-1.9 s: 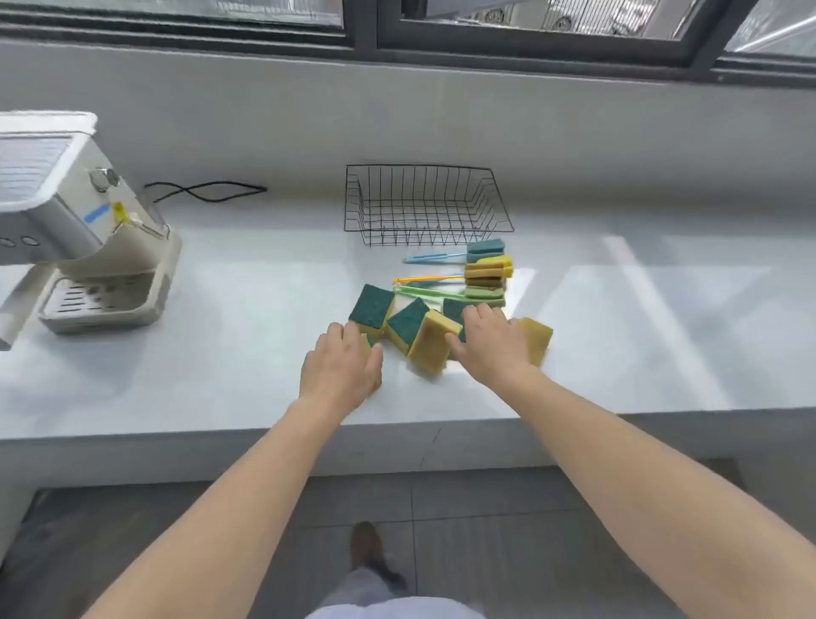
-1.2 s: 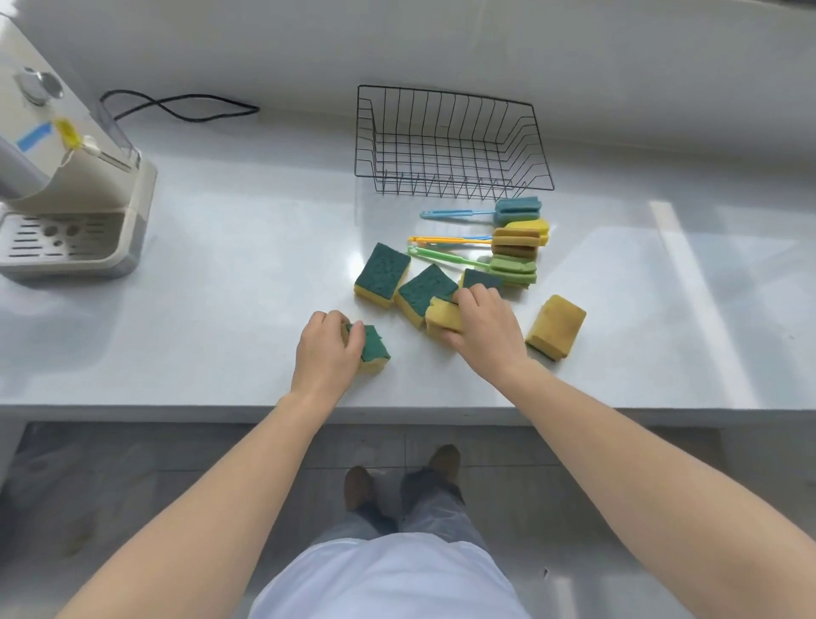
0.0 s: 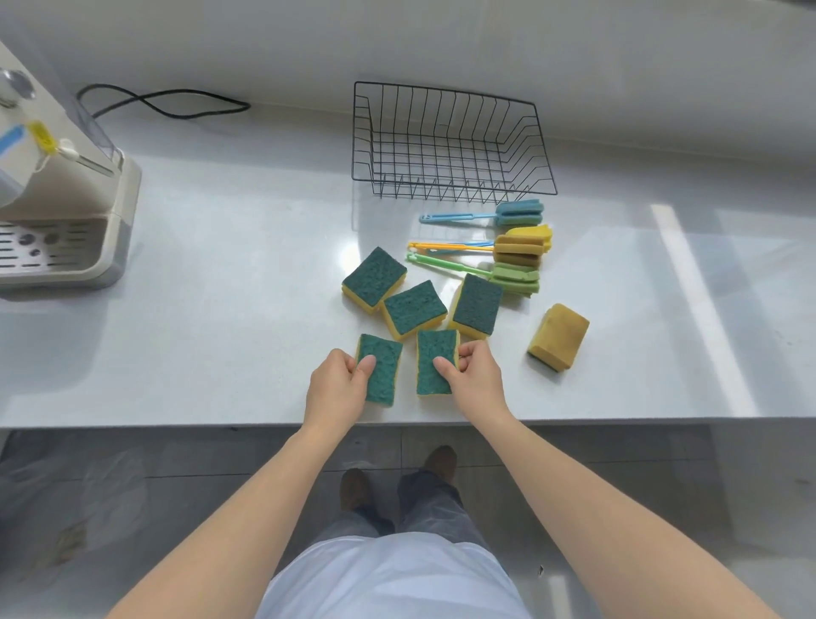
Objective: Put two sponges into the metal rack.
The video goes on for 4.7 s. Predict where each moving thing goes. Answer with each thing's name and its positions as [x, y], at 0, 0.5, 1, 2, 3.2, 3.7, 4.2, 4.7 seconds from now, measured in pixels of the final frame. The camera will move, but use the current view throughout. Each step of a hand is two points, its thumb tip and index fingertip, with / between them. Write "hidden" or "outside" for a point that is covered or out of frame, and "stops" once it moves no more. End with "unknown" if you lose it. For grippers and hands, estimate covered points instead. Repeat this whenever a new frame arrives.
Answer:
green and yellow sponge: [379, 369] [396, 290] [434, 175] [415, 140] [389, 133] stops
green and yellow sponge: [437, 361] [470, 294] [506, 183] [482, 160] [417, 152] [412, 141] stops
left hand: [366, 356]/[351, 377] [381, 276]/[371, 300] [422, 160]/[413, 185] [405, 127]/[395, 140] [391, 145]/[360, 118] [403, 150]/[371, 127] [469, 274]/[448, 252] [494, 301]/[462, 269]
right hand: [438, 356]/[457, 357] [479, 285]/[494, 285] [524, 166]/[536, 166] [493, 136]/[501, 137] [429, 128]/[436, 135] [468, 125]/[474, 132] [561, 264]/[571, 264] [557, 323]/[579, 346]

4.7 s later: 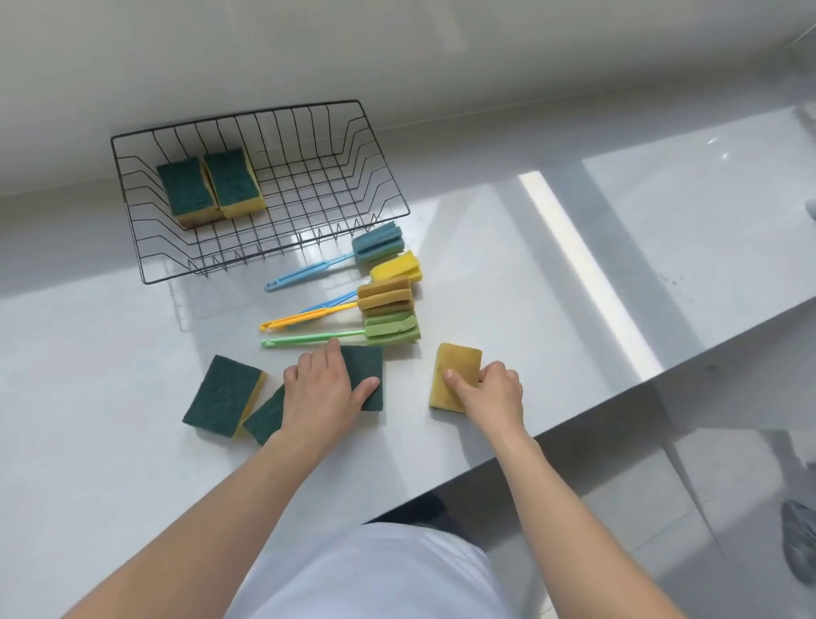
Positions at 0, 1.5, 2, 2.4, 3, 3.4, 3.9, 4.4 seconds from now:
dark green and yellow sponge: [363, 376] [357, 374] [307, 278] [287, 175] [281, 170] [283, 168] [277, 161] [277, 161]
green and yellow sponge: [455, 378] [409, 383] [388, 276] [367, 169] [321, 158] stops
left hand: [373, 374]/[330, 342] [351, 360]/[330, 365] [292, 263]/[276, 269] [273, 155]/[257, 165] [272, 161]/[251, 159] [266, 165]/[259, 148] [289, 178]/[257, 148] [268, 180]/[227, 148]
right hand: [448, 370]/[480, 381] [418, 377]/[430, 380] [397, 269]/[407, 268] [374, 153]/[383, 157] [326, 141]/[339, 143] [325, 149]/[330, 140] [319, 187]/[323, 153] [307, 191]/[318, 151]

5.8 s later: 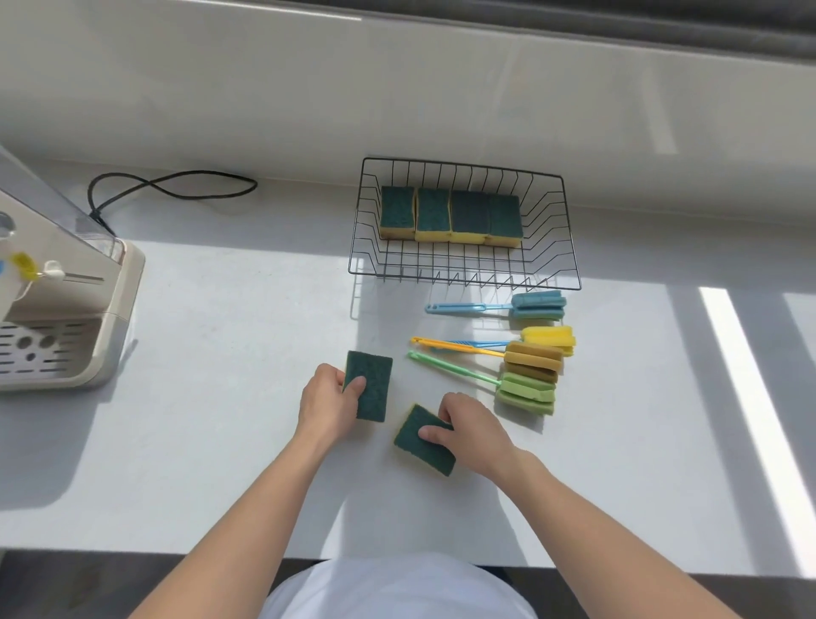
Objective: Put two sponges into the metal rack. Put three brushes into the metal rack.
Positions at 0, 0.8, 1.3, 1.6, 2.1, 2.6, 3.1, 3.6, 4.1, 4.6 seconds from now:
green and yellow sponge: [369, 385] [404, 218] [405, 195] [399, 194] stops
green and yellow sponge: [427, 439] [478, 247] [459, 198] [444, 196] [432, 197] stops
orange-handled brown sponge brush: [506, 356] [506, 356] [506, 356] [506, 356] [506, 356] [506, 356] [506, 356] [513, 360] [543, 339] [531, 281]
green sponge brush: [500, 384] [500, 384] [500, 384] [500, 384] [500, 384] [500, 384] [500, 384] [504, 400] [513, 401] [499, 369]
left hand: [356, 377]/[341, 390] [393, 208]/[385, 222] [393, 183]/[385, 187] [382, 183]/[376, 186] [383, 185]/[375, 186] [389, 197]/[381, 199] [496, 346]/[486, 338] [536, 414]/[512, 387] [520, 419]/[527, 396] [512, 365]/[515, 354]
right hand: [420, 427]/[448, 425] [491, 232]/[507, 251] [474, 186]/[484, 203] [458, 184]/[460, 197] [444, 183]/[449, 200] [485, 196]/[486, 208] [556, 330]/[566, 325] [540, 369]/[546, 353] [578, 347]/[582, 337] [565, 282]/[569, 274]

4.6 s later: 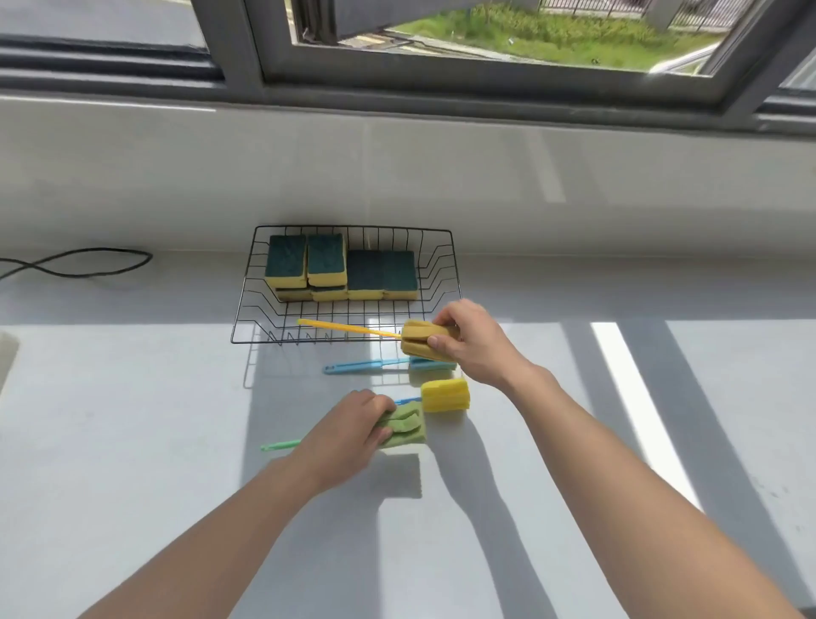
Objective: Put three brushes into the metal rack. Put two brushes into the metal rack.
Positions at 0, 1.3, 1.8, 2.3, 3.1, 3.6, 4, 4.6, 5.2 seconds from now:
orange-handled brown sponge brush: [403, 337] [407, 296] [413, 295] [410, 296] [393, 301] stops
green sponge brush: [386, 428] [399, 306] [408, 309] stops
blue-handled yellow sponge brush: [425, 398] [425, 398] [425, 398] [425, 398] [429, 395] [414, 404] [371, 410] [369, 387] [384, 334]
blue sponge brush: [411, 364] [411, 364] [411, 364] [411, 364] [411, 364] [411, 359] [411, 364] [420, 382] [399, 298]
left hand: [388, 425]/[393, 413] [405, 316]/[406, 304] [422, 321]/[419, 308] [415, 316]/[409, 293] [447, 402]/[439, 374] [436, 410]/[430, 385] [387, 405]/[387, 387] [383, 381]/[383, 360] [398, 326]/[399, 304]
right hand: [432, 337]/[437, 327] [416, 298]/[421, 289] [417, 294]/[419, 291] [420, 319]/[422, 294] [456, 339]/[471, 326] [447, 373]/[453, 352] [430, 380]/[429, 360] [424, 382]/[429, 372] [407, 293]/[410, 283]

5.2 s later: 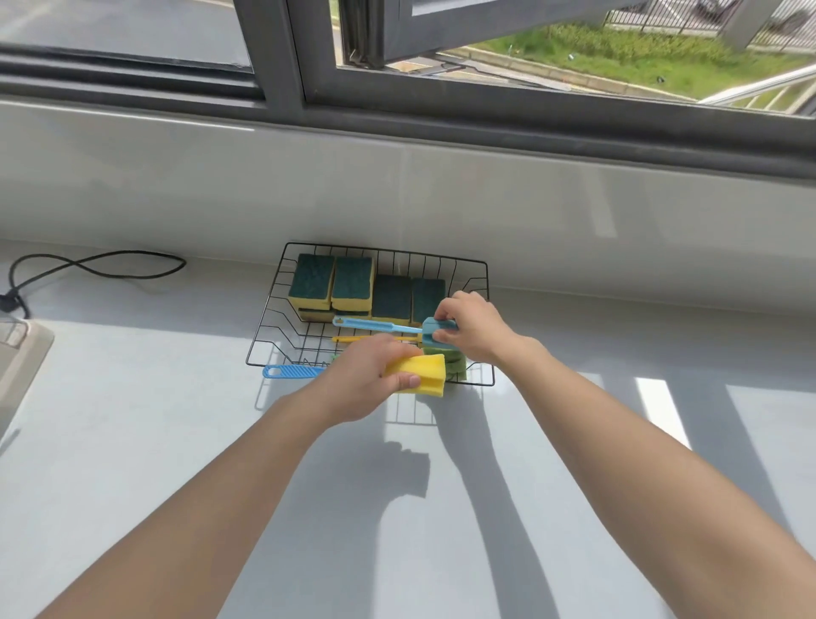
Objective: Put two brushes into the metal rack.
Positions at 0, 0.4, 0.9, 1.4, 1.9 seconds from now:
blue-handled yellow sponge brush: [403, 374] [421, 360] [442, 359] stops
blue sponge brush: [425, 331] [426, 331] [432, 329] [442, 335] [442, 331]
left hand: [418, 372]/[421, 345] [435, 357]/[437, 334] [452, 361]/[452, 333] [450, 356]/[441, 316] [446, 353]/[440, 317]
right hand: [432, 330]/[437, 319] [435, 333]/[441, 323] [457, 328]/[447, 319] [457, 354]/[452, 320] [457, 348]/[456, 321]

